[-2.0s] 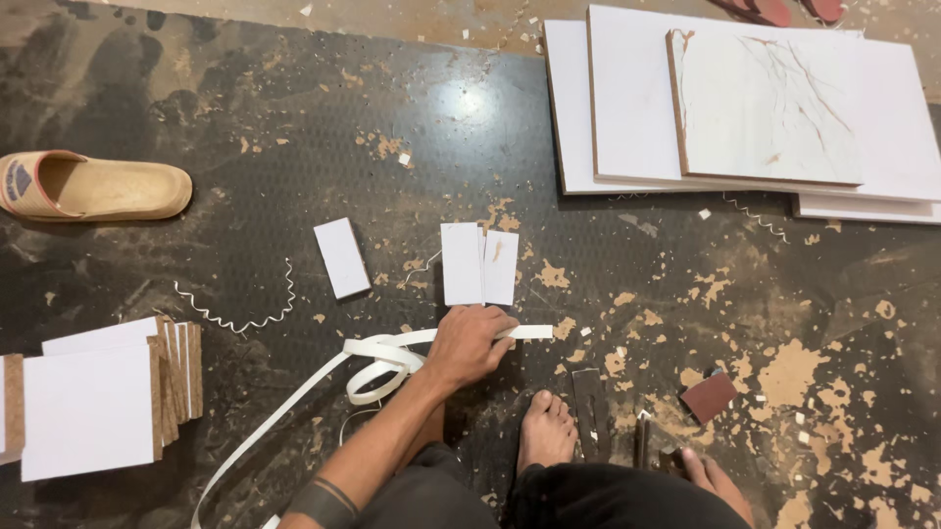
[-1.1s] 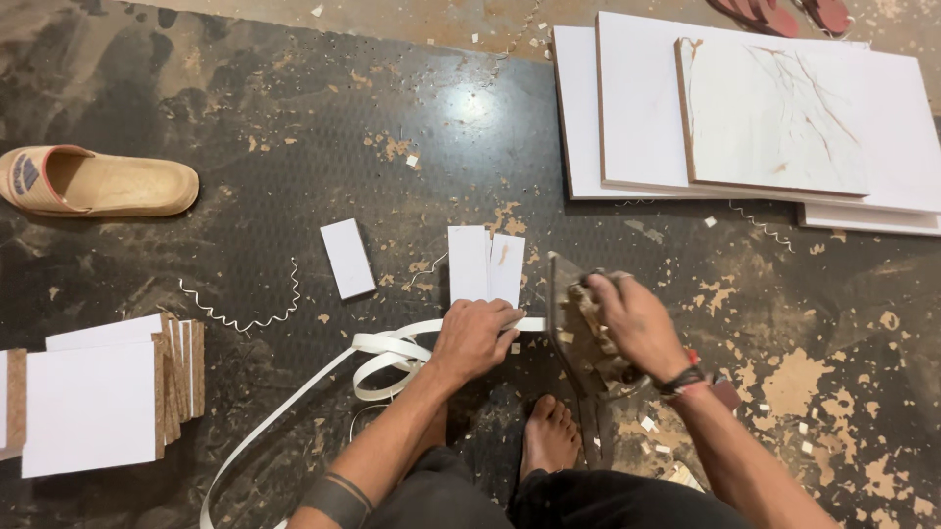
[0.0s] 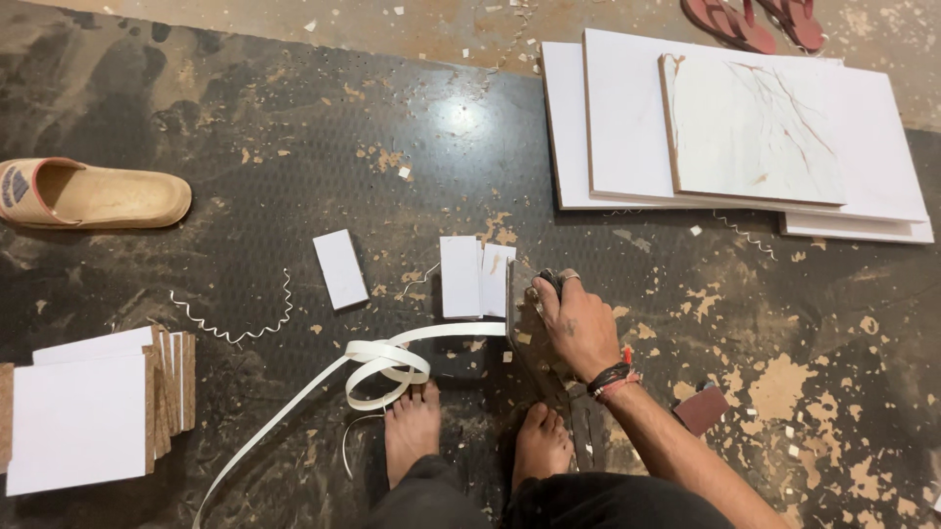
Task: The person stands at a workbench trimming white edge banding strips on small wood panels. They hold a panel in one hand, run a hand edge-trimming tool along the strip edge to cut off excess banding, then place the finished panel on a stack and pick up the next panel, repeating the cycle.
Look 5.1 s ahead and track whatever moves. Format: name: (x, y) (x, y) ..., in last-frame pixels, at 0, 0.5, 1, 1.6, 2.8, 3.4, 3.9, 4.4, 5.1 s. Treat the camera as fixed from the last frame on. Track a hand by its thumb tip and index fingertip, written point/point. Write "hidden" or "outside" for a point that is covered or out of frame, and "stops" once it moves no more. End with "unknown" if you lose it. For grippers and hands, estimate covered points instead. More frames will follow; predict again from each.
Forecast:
clothes iron with black handle: (537, 329) (537, 327) (539, 331) (535, 331) (534, 333) (531, 331) (574, 326) (657, 440) (666, 470)
coiled white edge banding strip: (385, 367) (385, 367) (385, 367) (382, 364) (391, 364) (375, 367) (372, 370) (371, 369) (361, 368)
left hand: (422, 401)/(422, 375) (422, 407)/(422, 379) (447, 407)/(446, 387) (494, 330)/(490, 326) (489, 336)/(491, 327) (486, 344)/(484, 313) (506, 344)/(505, 321) stops
right hand: (540, 282)/(558, 290) (538, 283)/(556, 290) (538, 283)/(560, 293) (540, 283)/(558, 288) (537, 282)/(559, 290) (534, 283)/(555, 287) (582, 290)/(600, 285) (652, 416)/(667, 427) (641, 432)/(664, 438)

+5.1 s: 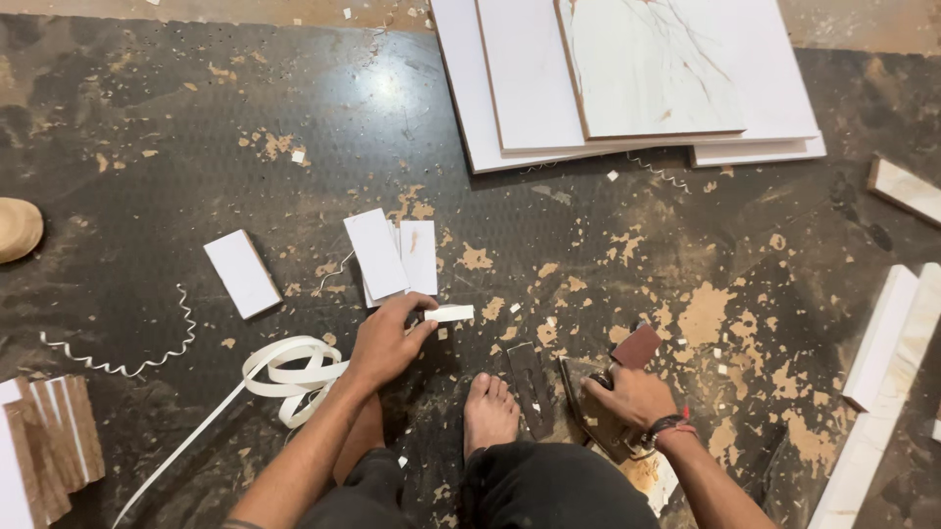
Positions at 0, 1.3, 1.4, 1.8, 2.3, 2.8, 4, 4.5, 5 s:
small white wood panel: (444, 314) (447, 311) (446, 311) (424, 317) (425, 322) (432, 331) (448, 320) stops
left hand: (432, 322)/(432, 304) (428, 315)/(429, 304) (429, 315)/(430, 305) (433, 318)/(429, 310) (435, 318)/(432, 312) (436, 341)/(434, 319) stops
right hand: (583, 380)/(606, 382) (451, 317)/(452, 300) (448, 314)/(450, 300) (417, 278)/(438, 297) (418, 276)/(438, 299) (420, 285)/(449, 303) (453, 240)/(434, 282) (479, 306)/(474, 313) (471, 313)/(487, 313)

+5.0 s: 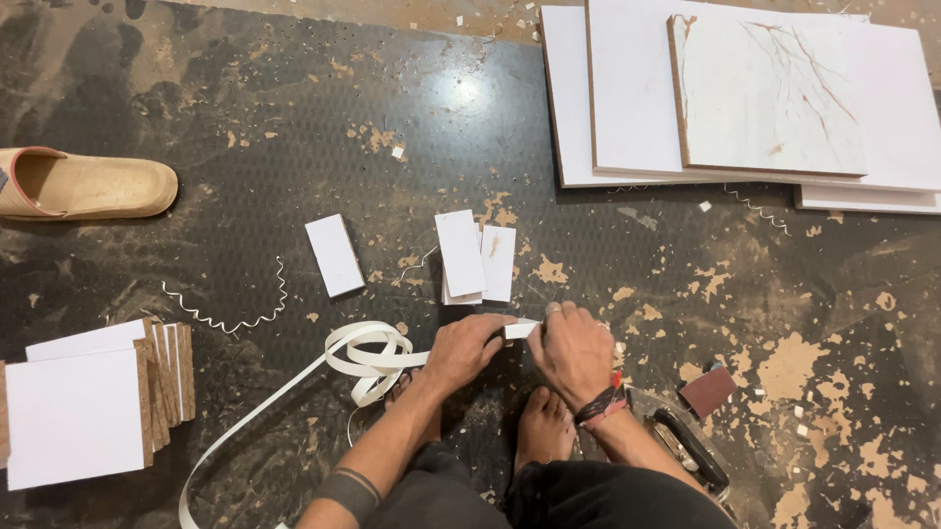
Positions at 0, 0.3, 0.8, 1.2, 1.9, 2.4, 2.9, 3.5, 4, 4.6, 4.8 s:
coiled white edge banding strip: (369, 357) (368, 356) (367, 359) (367, 359) (367, 359) (353, 354) (341, 353) (394, 339) (410, 331) stops
small white wood panel: (519, 329) (526, 331) (517, 356) (420, 276) (342, 244) stops
small white wood panel: (460, 253) (460, 253) (460, 253) (460, 253) (460, 253) (460, 253) (476, 278) (509, 325) (514, 324) stops
left hand: (501, 341)/(512, 318) (501, 344)/(512, 320) (511, 366)/(515, 371) (406, 286)/(411, 282) (371, 287)/(370, 272) (444, 366)/(434, 349) (431, 356)/(430, 329) (495, 338)/(491, 316) (512, 337)/(512, 313) (498, 331)/(494, 316) (498, 331)/(494, 317)
right hand: (541, 326)/(558, 328) (558, 329)/(563, 343) (534, 351)/(529, 342) (530, 352)/(520, 344) (528, 357)/(525, 360) (515, 325)/(517, 304) (489, 315)/(471, 286) (531, 332)/(529, 311) (526, 331)/(528, 310) (530, 325)/(533, 301) (575, 344)/(589, 311)

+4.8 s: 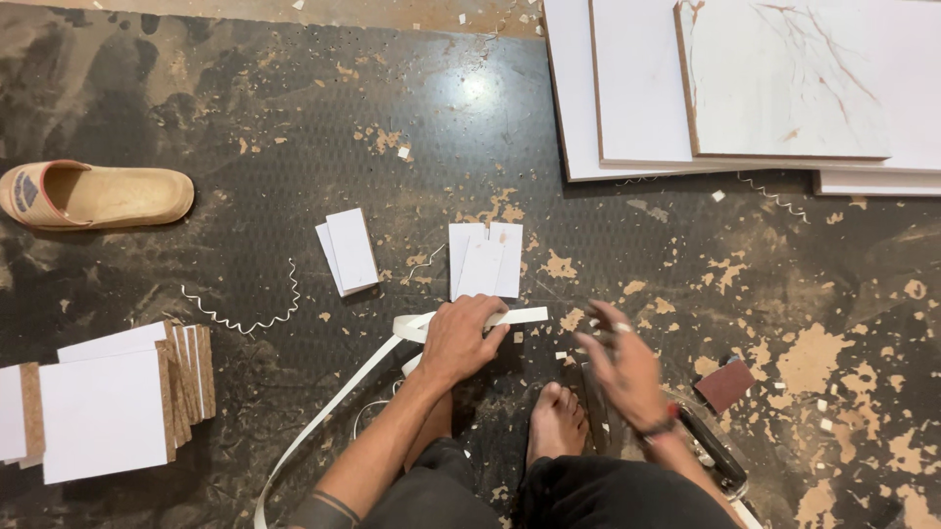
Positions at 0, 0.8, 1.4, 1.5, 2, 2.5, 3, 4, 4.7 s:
clothes iron with black handle: (706, 447) (625, 379) (530, 316) (521, 317) (523, 316) (529, 316) (529, 318) (534, 315) (533, 311)
coiled white edge banding strip: (413, 328) (410, 331) (409, 331) (405, 332) (402, 335) (402, 337) (398, 336) (358, 337) (311, 365)
left hand: (506, 327)/(502, 313) (508, 327)/(505, 313) (507, 326)/(501, 305) (500, 325)/(496, 305) (502, 311)/(493, 312) (506, 308)/(497, 312) (495, 307)/(489, 308) (436, 341)/(432, 319) (512, 329)/(506, 296)
right hand: (584, 339)/(598, 306) (644, 349)/(644, 349) (538, 276)/(561, 262) (531, 276)/(554, 263) (537, 276)/(559, 265) (543, 275)/(567, 269) stops

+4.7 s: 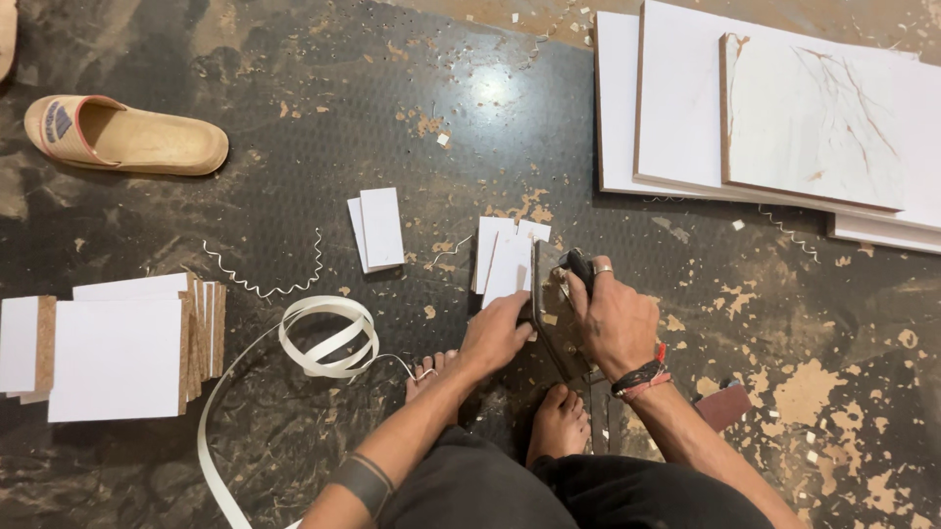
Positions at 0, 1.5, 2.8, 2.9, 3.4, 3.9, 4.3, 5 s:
clothes iron with black handle: (563, 309) (700, 444) stops
small white wood panel: hidden (541, 317) hidden hidden hidden (546, 359) (554, 316) (551, 318)
left hand: (529, 326)/(527, 293) (534, 323)/(532, 289) (529, 359)/(524, 350) (531, 360)/(524, 351) (527, 361)/(521, 352) (532, 360)/(540, 345) (539, 325)/(545, 306) (535, 325)/(541, 306)
right hand: (571, 273)/(597, 273) (590, 336)/(597, 321) (515, 301)/(530, 325) (521, 303)/(534, 326) (516, 307)/(535, 327) (558, 281)/(541, 315) (604, 288)/(580, 296) (573, 316)/(587, 322)

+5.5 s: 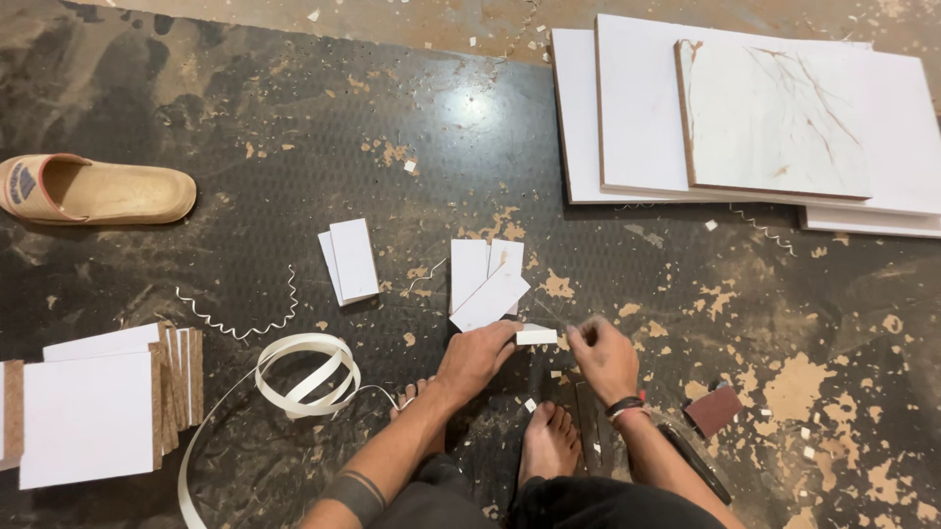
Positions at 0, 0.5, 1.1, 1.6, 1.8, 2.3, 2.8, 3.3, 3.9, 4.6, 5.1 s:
coiled white edge banding strip: (307, 375) (307, 375) (307, 375) (307, 375) (307, 375) (307, 375) (319, 378) (301, 384) (301, 385) (307, 401) (295, 401)
small white wood panel: (535, 336) (517, 345) (510, 375) (505, 365) (468, 353) (350, 250) (354, 256) stops
small white wood panel: (490, 301) (490, 301) (490, 301) (490, 301) (490, 301) (490, 301) (535, 304) (538, 308) (539, 308) (537, 324) (533, 323)
left hand: (514, 345)/(520, 327) (511, 353)/(510, 343) (502, 391)/(509, 371) (496, 385)/(478, 355) (460, 359)/(443, 334) (336, 237)/(325, 223) (325, 310)/(330, 305) (284, 329)/(264, 339) (257, 348)/(253, 347) (283, 324)/(273, 314) (306, 388)/(305, 343)
right hand: (568, 324)/(575, 333) (517, 312)/(529, 316) (524, 356)/(526, 355) (516, 375)/(518, 350) (505, 377)/(495, 349) (533, 354)/(525, 342) (566, 324)/(575, 301) (562, 342)/(578, 300) (562, 339)/(578, 297) (558, 353)/(578, 316) (559, 352)/(577, 313)

